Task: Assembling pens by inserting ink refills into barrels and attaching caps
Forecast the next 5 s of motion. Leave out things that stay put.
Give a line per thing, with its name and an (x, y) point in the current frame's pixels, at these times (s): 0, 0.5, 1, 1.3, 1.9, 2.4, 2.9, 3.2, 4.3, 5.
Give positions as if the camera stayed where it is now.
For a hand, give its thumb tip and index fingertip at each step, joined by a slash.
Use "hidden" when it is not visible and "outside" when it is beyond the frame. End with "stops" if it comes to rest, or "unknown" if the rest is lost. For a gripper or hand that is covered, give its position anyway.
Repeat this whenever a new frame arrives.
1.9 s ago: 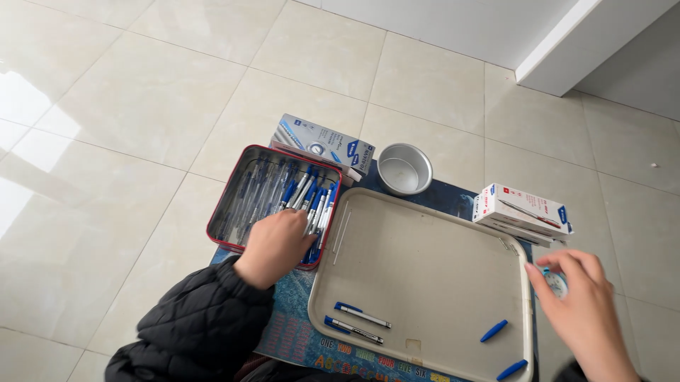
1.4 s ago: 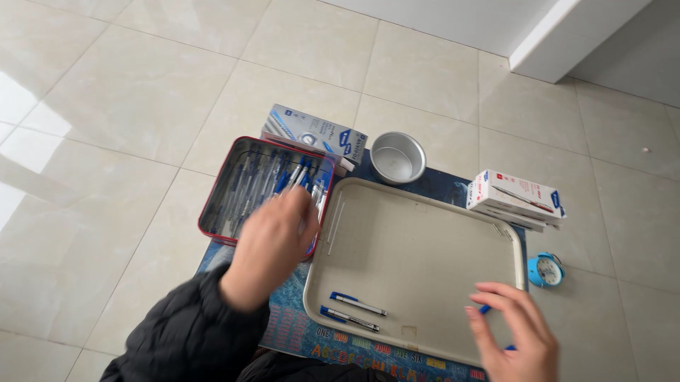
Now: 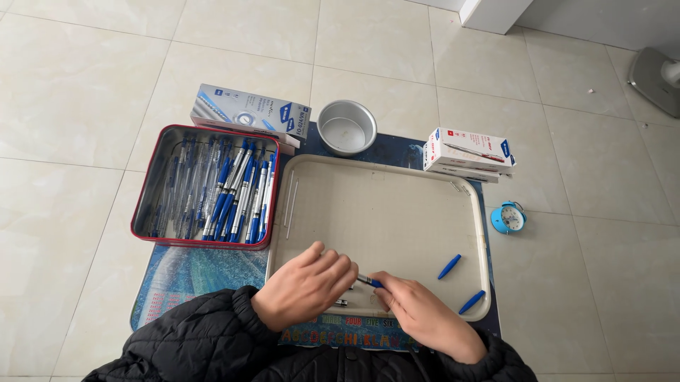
silver pen barrel with blue clip: (361, 279) (363, 289) (353, 273) (349, 268) (350, 269) (350, 276) (351, 272) (335, 258) (320, 283) (320, 283)
blue pen grip: hidden hidden hidden hidden hidden hidden hidden (388, 274) (452, 260) (478, 209)
white ink refill: hidden hidden hidden hidden hidden hidden hidden (365, 266) (314, 215) (298, 206)
left hand: (345, 278)/(349, 266) (340, 284)/(343, 276) (346, 278)/(339, 269) (345, 287)/(342, 262) (340, 275)/(338, 266) (342, 269)/(331, 271) (336, 268)/(328, 272) (329, 260)/(321, 259) (280, 250)/(301, 230) (305, 241)/(297, 236)
right hand: (374, 291)/(364, 289) (372, 296)/(389, 308) (370, 282)/(360, 270) (377, 280)/(374, 267) (382, 280)/(379, 268) (373, 285)/(366, 272) (373, 284)/(374, 279) (384, 276)/(376, 265) (436, 255)/(433, 253) (470, 206)/(473, 205)

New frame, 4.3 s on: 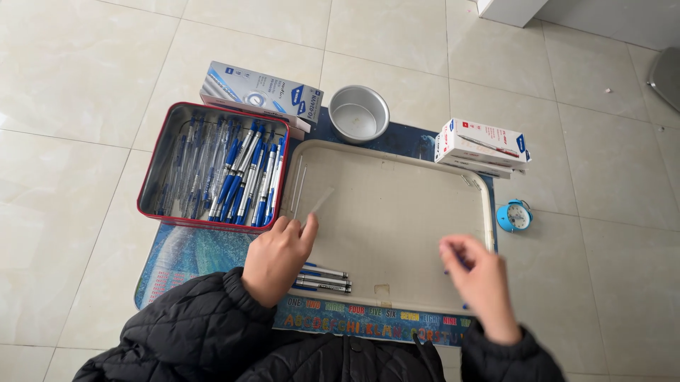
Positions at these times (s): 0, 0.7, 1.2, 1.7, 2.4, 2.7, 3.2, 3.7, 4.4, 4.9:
silver pen barrel with blue clip: hidden hidden hidden hidden (371, 253) (357, 278) (357, 266) stops
blue pen grip: (459, 255) (488, 204) (466, 278) (470, 280) (478, 285) stops
white ink refill: (321, 202) (305, 192) (301, 198) stops
left hand: (285, 236)/(307, 217) (310, 228)/(303, 223) (320, 234)/(302, 246) (220, 181)/(225, 187) (364, 285)/(369, 271) (349, 286)/(363, 269) (351, 262)/(335, 264) stops
right hand: (443, 249)/(440, 247) (480, 202)/(483, 201) (468, 256)/(473, 268) (446, 257)/(453, 249) (367, 274)/(358, 259) (360, 287)/(353, 269) (377, 277)/(373, 262) (375, 276)/(372, 260) (373, 275)/(374, 264) (377, 271)/(371, 259)

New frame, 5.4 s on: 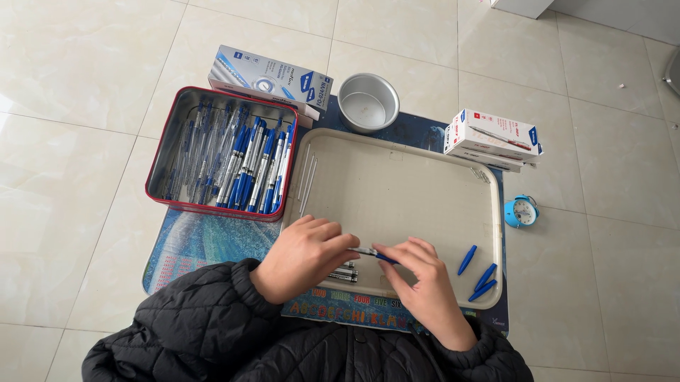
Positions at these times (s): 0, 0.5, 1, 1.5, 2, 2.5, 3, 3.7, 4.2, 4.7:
silver pen barrel with blue clip: (359, 250) (339, 253) (333, 255) stops
silver pen barrel with blue clip: hidden hidden hidden hidden hidden hidden hidden hidden (344, 265) (364, 279)
blue pen grip: hidden (412, 262) (433, 272) (491, 200) (490, 221) (482, 267) (483, 265) stops
white ink refill: hidden (375, 246) (360, 229) (312, 178) stops
left hand: (359, 254)/(351, 246) (341, 258)/(328, 252) (327, 237)/(331, 231) (304, 219)/(313, 211) (313, 223)/(316, 215) (308, 220)/(315, 212) (303, 214)/(302, 227) (234, 165)/(238, 169) (373, 287)/(377, 277) (347, 277)/(357, 268)
right hand: (379, 265)/(372, 248) (392, 257)/(385, 250) (410, 260)/(402, 252) (480, 196)/(479, 196) (482, 212)/(486, 214) (477, 242)/(487, 245) (454, 256)/(456, 259) (408, 264)/(412, 261) (383, 284)/(363, 278) (378, 291)/(362, 283)

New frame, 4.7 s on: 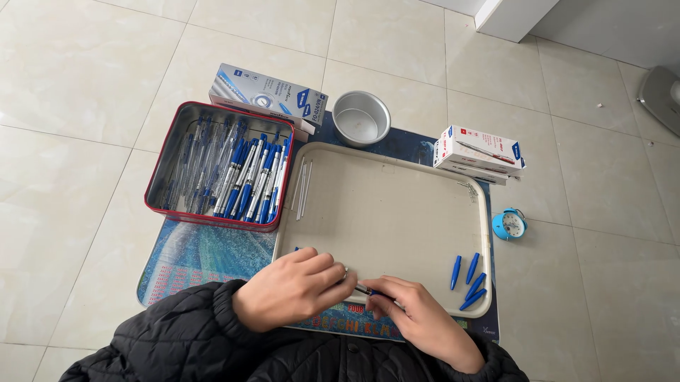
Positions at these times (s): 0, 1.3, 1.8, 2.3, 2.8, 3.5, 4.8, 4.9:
silver pen barrel with blue clip: (357, 285) (357, 272) (353, 267) (353, 270) (337, 260) (329, 255) stops
blue pen grip: hidden hidden hidden hidden (415, 281) (442, 278) (486, 215) (488, 233)
white ink refill: hidden hidden hidden hidden (378, 269) (348, 226) (310, 185) (308, 190)
left hand: (341, 283)/(351, 274) (350, 273)/(337, 268) (352, 283)/(349, 256) (351, 270)/(344, 263) (321, 252)/(326, 256) (313, 229)/(316, 230) (323, 216)/(312, 215) (321, 219)/(311, 217)
right hand: (371, 297)/(355, 289) (376, 281)/(371, 260) (375, 279)/(372, 268) (374, 282)/(368, 274) (393, 277)/(391, 277) (421, 268)/(418, 264) (474, 214)/(475, 209) (464, 226)/(463, 223)

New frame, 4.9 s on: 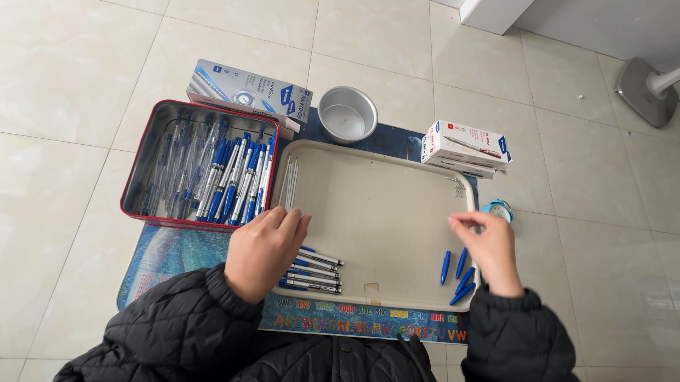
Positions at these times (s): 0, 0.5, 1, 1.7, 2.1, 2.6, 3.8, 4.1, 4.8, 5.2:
silver pen barrel with blue clip: hidden hidden hidden (362, 278) (360, 283) (351, 276) (346, 265) (348, 270) (335, 247) (328, 251)
blue pen grip: (475, 227) (456, 275) stops
blue pen grip: hidden hidden hidden hidden hidden hidden hidden hidden (404, 278) (386, 283)
white ink refill: hidden hidden hidden hidden hidden hidden hidden hidden (374, 256) (351, 269)
left hand: (307, 219)/(296, 218) (286, 219)/(274, 231) (255, 195)/(232, 201) (357, 280)/(354, 276) (349, 283)/(352, 276) (344, 279)/(337, 273) (342, 275)/(337, 251) (342, 269)/(333, 265) (311, 243)/(319, 244) (345, 277)/(350, 251)
right hand: (452, 221)/(451, 218) (449, 257)/(459, 265) (430, 257)/(433, 257) (367, 290)/(357, 276) (377, 288)/(366, 281) (365, 286)/(366, 273) (374, 279)/(378, 268) (367, 284)/(357, 269) (383, 269)/(370, 262) (361, 278)/(354, 272)

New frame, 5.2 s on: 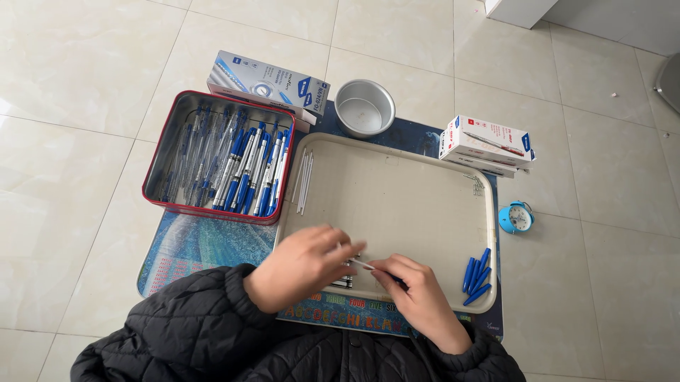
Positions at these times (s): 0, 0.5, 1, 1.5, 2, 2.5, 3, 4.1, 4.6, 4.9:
silver pen barrel with blue clip: hidden hidden hidden hidden hidden hidden (267, 133) (361, 281) (361, 275) (361, 275)
blue pen grip: (397, 280) (450, 262) (482, 203) (482, 249) (465, 272) hidden hidden (467, 275) stops
white ink refill: (362, 264) (330, 179) (318, 177) (316, 187) stops
left hand: (356, 271)/(363, 246) (291, 210)/(312, 193) (316, 211)/(313, 205) (310, 214)/(307, 212) (291, 203)/(277, 215) (266, 182)/(252, 188) (263, 170)/(254, 172) (348, 281)/(339, 282) (348, 275)/(339, 270) (346, 273)/(337, 268)
right hand: (373, 274)/(366, 268) (433, 252)/(421, 251) (472, 198)/(473, 198) (454, 231)/(460, 232) (449, 257)/(457, 262) (465, 261)/(470, 261) (450, 264)/(453, 265) (392, 286)/(380, 278) (380, 286)/(377, 275) (385, 283)/(377, 275)

